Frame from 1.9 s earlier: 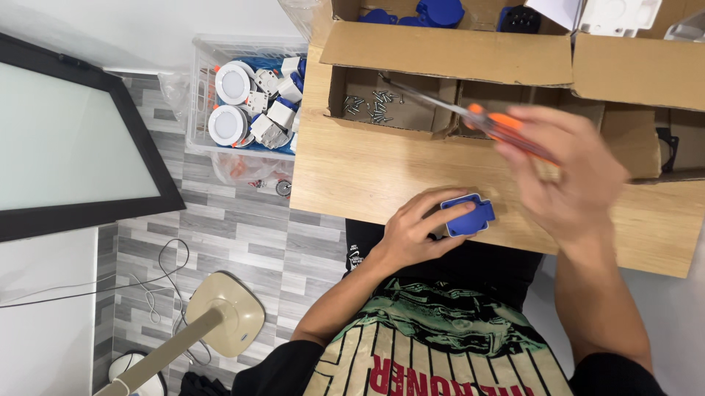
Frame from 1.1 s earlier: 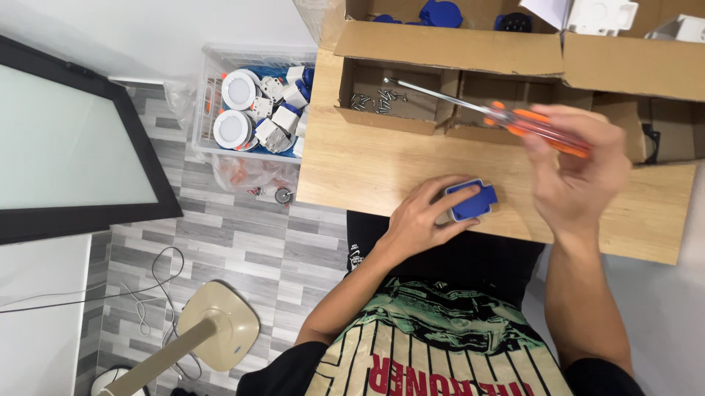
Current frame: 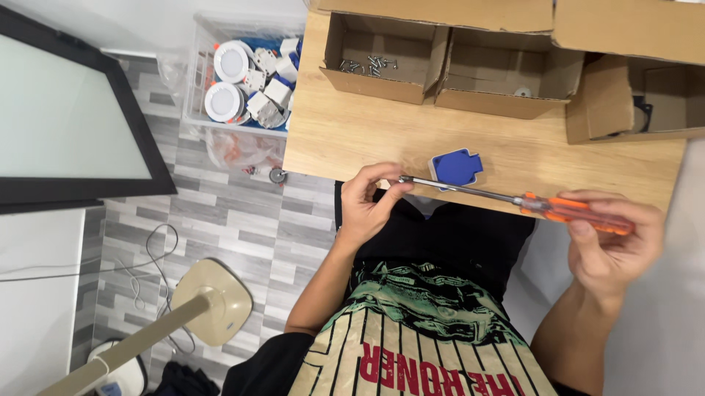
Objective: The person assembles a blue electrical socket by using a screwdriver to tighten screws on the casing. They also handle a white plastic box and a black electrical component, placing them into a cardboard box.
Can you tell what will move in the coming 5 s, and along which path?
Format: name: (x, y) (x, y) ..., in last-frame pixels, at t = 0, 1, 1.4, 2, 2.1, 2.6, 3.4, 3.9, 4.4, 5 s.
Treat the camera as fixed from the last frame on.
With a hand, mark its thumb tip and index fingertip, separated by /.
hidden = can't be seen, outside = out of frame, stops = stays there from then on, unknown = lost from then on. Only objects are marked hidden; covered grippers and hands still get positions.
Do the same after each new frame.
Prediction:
orange-handled screwdriver: (531, 204) (535, 214) (545, 212) (607, 168) (585, 148) (542, 118) (538, 124) (528, 139) (526, 135) (524, 141)
small silver screw: (401, 179) (406, 191) (417, 193) (470, 163) (472, 152) (472, 134) (487, 136) (482, 140) stops
left hand: (409, 184)/(398, 172) (409, 192)/(402, 189) (416, 200)/(411, 202) (463, 196)/(438, 157) (463, 191)/(440, 159) (460, 189)/(445, 161) (483, 188)/(479, 153) stops
right hand: (576, 218)/(602, 208) (589, 231)/(617, 217) (594, 228)/(624, 207) (695, 177)/(655, 141) (666, 151)/(634, 115) (570, 127)/(618, 62) (523, 143)/(565, 79) (498, 161)/(553, 93) (515, 161)/(548, 95) (529, 165)/(523, 120)

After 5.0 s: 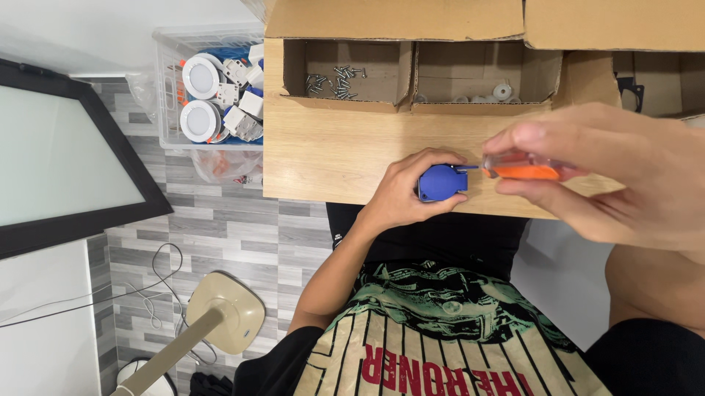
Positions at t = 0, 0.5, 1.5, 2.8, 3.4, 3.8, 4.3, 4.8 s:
orange-handled screwdriver: (501, 166) (503, 174) (497, 182) (496, 182) (495, 179) (501, 182) (494, 185) (493, 182)
right hand: (511, 191)/(497, 146) (528, 192)/(510, 148) (467, 199)/(497, 165) (484, 205)/(499, 169) (495, 199)/(492, 152) (527, 205)/(492, 154) (506, 210)/(484, 163) (459, 201)/(493, 150)

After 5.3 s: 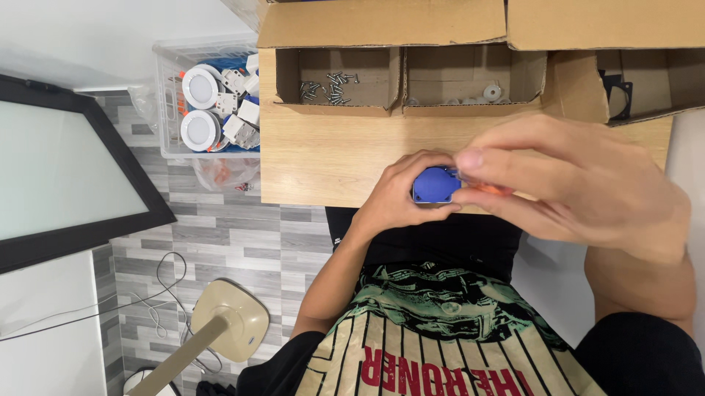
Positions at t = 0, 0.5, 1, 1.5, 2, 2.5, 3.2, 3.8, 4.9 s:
orange-handled screwdriver: (478, 185) (488, 195) (488, 181) (480, 177) (499, 177) (413, 80) (473, 75) (560, 206) (554, 246)
small silver screw: hidden hidden hidden hidden hidden hidden (342, 76) (393, 186) (405, 246)
left hand: (460, 209)/(453, 165) (458, 206)/(453, 164) (454, 203)/(453, 165) (459, 204)/(449, 162) (458, 201)/(444, 163) (458, 197)/(444, 155) (463, 209)/(447, 158) (394, 194)/(380, 176) (402, 238)/(401, 234)
right hand: (470, 203)/(467, 158) (512, 193)/(470, 173) (473, 189)/(467, 165) (447, 200)/(499, 154) (507, 221)/(515, 165) (442, 106)/(469, 61) (523, 90)/(593, 62) (640, 242)/outside (628, 270)/(688, 246)

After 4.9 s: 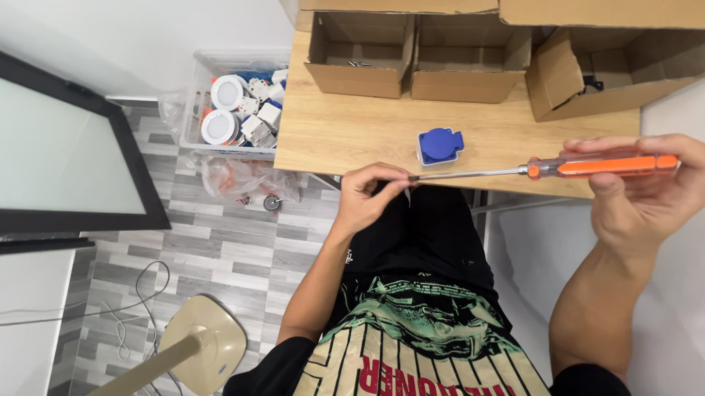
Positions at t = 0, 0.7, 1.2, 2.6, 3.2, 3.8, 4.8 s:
orange-handled screwdriver: (540, 168) (552, 125) (522, 113) (507, 115) (504, 126) (500, 115) (500, 115)
small silver screw: (410, 179) (463, 152) (455, 143) (454, 141) (457, 131) (454, 116) (457, 120)
left hand: (406, 183)/(405, 178) (445, 167)/(447, 127) (433, 168)/(451, 124) (433, 170)/(452, 124) (439, 167)/(452, 124) (442, 167)/(452, 124) (445, 168)/(452, 124)
right hand: (602, 177)/(646, 148) (596, 120)/(651, 63) (547, 110)/(590, 53) (475, 117)/(527, 59) (492, 142)/(524, 95) (515, 135)/(510, 81) (483, 136)/(516, 94)

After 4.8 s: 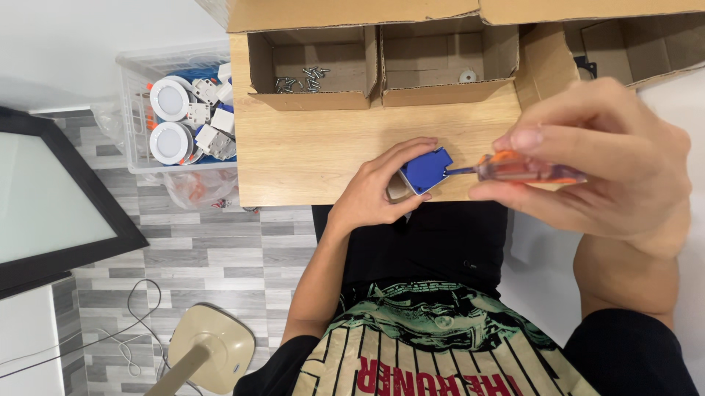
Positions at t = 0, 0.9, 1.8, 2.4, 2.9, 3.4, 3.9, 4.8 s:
orange-handled screwdriver: (498, 167) (493, 173) (504, 163) (500, 167) (501, 165) (490, 181) stops
right hand: (478, 189)/(517, 146) (462, 188)/(510, 157) (473, 162)/(519, 153) (517, 180)/(502, 143) (451, 167)/(504, 136) (504, 200)/(477, 163) (501, 207)/(491, 162) (534, 189)/(501, 166)

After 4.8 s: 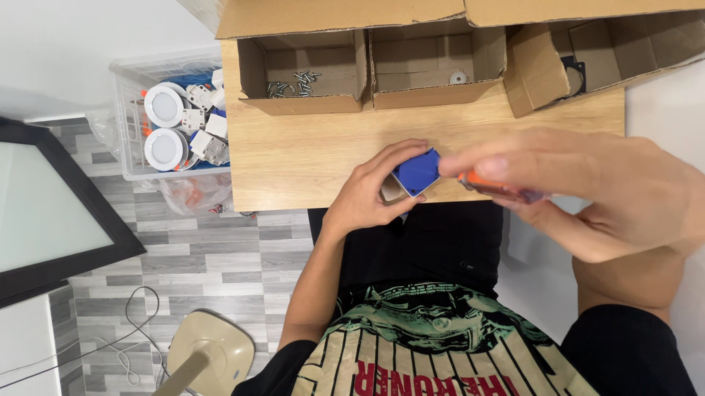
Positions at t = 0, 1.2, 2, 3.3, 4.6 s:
orange-handled screwdriver: (478, 181) (474, 143) (394, 80) (416, 65) (490, 193)
blue and white electrical socket: (416, 173) (412, 161) (407, 162) (407, 164) (411, 169)
small silver screw: hidden hidden hidden (301, 47) (358, 191)
left hand: (426, 198)/(425, 149) (435, 185)/(401, 144) (423, 179)/(396, 143) (433, 201)/(399, 144) (365, 198)/(357, 183)
right hand: (518, 189)/(482, 168) (468, 172)/(510, 128) (426, 111)/(459, 72) (444, 85)/(495, 65) (544, 204)/(591, 191)

